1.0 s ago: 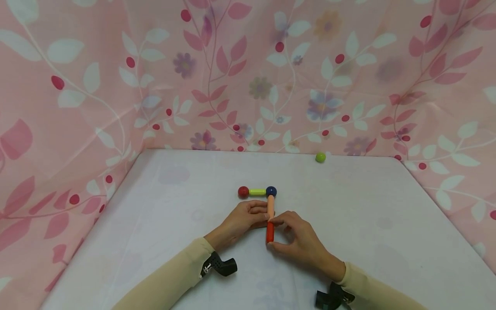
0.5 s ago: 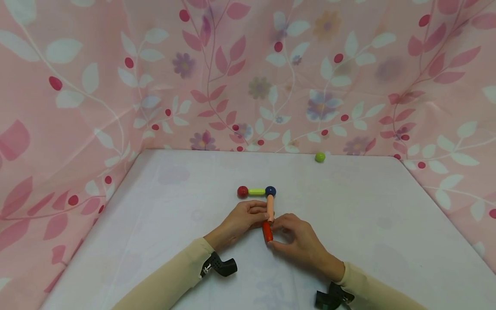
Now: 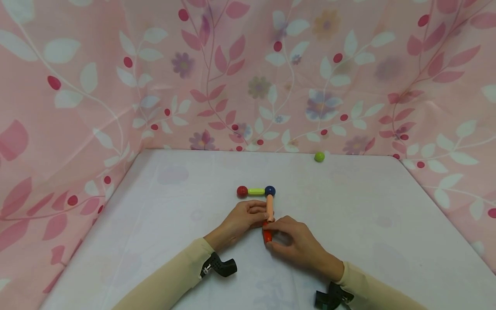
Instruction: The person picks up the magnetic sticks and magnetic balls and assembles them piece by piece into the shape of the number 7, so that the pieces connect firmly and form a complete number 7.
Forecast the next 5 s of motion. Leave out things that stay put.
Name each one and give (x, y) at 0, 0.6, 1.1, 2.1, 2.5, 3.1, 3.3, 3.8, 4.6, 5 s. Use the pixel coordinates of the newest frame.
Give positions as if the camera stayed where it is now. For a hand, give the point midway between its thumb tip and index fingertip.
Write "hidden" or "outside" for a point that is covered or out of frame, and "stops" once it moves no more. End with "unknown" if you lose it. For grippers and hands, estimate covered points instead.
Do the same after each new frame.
right hand: (265, 238) (265, 240) (267, 233) (271, 225) (271, 225) (273, 220) (271, 219) (270, 218) (282, 207) (300, 181)

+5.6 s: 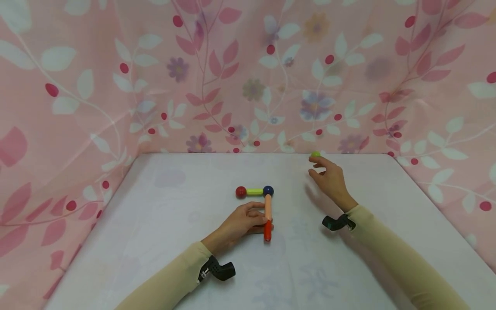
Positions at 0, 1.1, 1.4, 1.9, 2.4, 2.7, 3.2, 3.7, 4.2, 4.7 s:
green magnetic ball: (315, 155) (315, 156) (314, 157) (317, 160) (318, 161) (320, 162) (318, 162) (312, 165) (307, 166) (304, 170)
right hand: (309, 164) (316, 153) (315, 153) (315, 159) (315, 162) (318, 162) (317, 163) (310, 165) (305, 167) (302, 172)

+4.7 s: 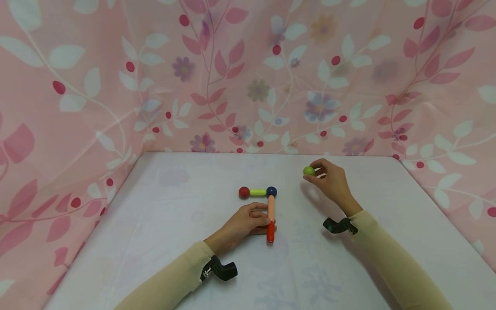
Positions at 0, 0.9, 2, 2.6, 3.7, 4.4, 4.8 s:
green magnetic ball: (308, 171) (302, 179) (296, 188) (290, 197) (280, 216) (277, 229) (274, 235)
red magnetic stick: (270, 232) (271, 230) (270, 225) stops
right hand: (307, 173) (300, 180) (294, 191) (286, 199) (277, 220) (273, 232) (269, 238)

